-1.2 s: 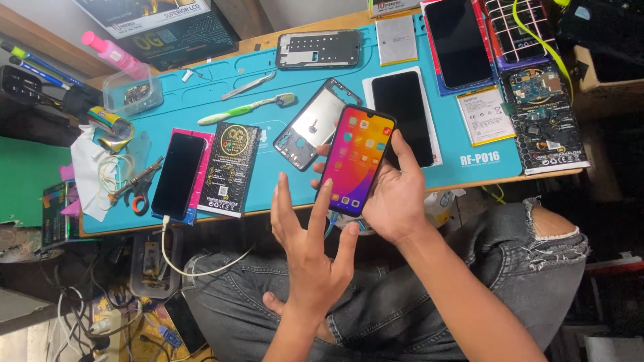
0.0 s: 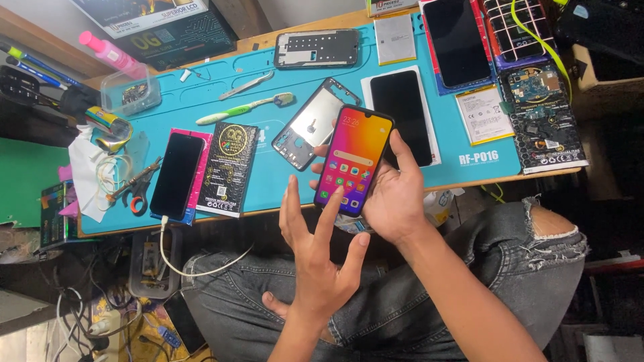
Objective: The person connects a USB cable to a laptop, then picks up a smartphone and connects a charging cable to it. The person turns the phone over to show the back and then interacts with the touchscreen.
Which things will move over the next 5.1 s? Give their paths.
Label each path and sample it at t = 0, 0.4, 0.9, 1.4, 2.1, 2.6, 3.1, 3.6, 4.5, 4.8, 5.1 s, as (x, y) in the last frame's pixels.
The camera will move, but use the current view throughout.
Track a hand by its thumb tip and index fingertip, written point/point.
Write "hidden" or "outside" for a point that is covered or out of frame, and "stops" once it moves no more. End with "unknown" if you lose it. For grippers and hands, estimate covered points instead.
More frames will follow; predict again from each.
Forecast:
smartphone with colorful screen and exposed back: (353, 160) (359, 157) (359, 157) (354, 160) (230, 178) (187, 185) (189, 178) (200, 170) (187, 165) (172, 181) (172, 185)
short teal USB cable: hidden hidden hidden hidden (234, 243) (171, 246) (180, 231) (189, 220) (177, 223) (164, 262) (171, 263)
left hand: (363, 232)/(340, 191) (324, 217)/(328, 209) (325, 216)/(333, 216) (317, 216)/(320, 208) (204, 231)/(189, 210) (192, 225)/(156, 198) (205, 215)/(163, 189) (213, 205)/(173, 181) (201, 206)/(168, 177) (145, 230)/(193, 212) (145, 232)/(202, 204)
right hand: (392, 132)/(339, 129) (400, 132)/(346, 125) (401, 132)/(346, 126) (393, 133)/(338, 127) (258, 148)/(215, 153) (218, 150)/(190, 163) (207, 153)/(205, 161) (215, 145)/(226, 150) (212, 155)/(218, 137) (180, 170)/(191, 125) (186, 165)/(181, 128)

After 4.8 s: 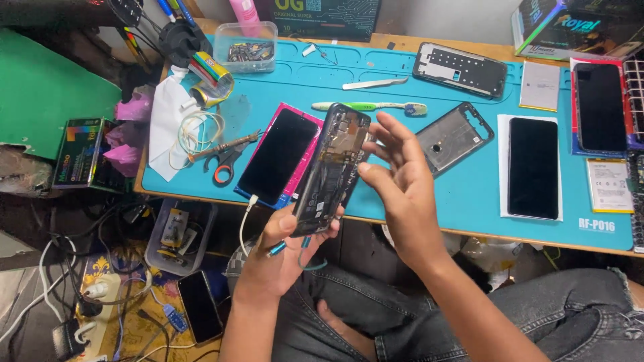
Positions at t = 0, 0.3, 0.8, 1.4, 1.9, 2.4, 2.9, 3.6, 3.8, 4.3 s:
smartphone with colorful screen and exposed back: (331, 169) (330, 173) (333, 173) (339, 175) (341, 176) (341, 175) (332, 171) (378, 166) (385, 162) (375, 161)
short teal USB cable: (303, 256) (303, 258) (304, 257) (308, 258) (307, 259) (308, 258) (321, 259) (363, 231) (351, 225) (339, 225)
left hand: (297, 217)/(334, 207) (293, 218)/(335, 199) (294, 219)/(337, 200) (301, 221)/(344, 210) (302, 222)/(344, 213) (304, 221)/(345, 209) (324, 220)/(337, 188) (351, 225)/(322, 193) (332, 224)/(331, 206) (350, 226)/(318, 193)
right hand: (367, 163)/(380, 117) (365, 159)/(365, 116) (358, 157)/(368, 122) (363, 159)/(374, 125) (364, 159)/(376, 126) (366, 161)/(378, 128) (388, 171)/(376, 131) (425, 160)/(393, 144) (428, 159)/(397, 142) (419, 154)/(389, 137)

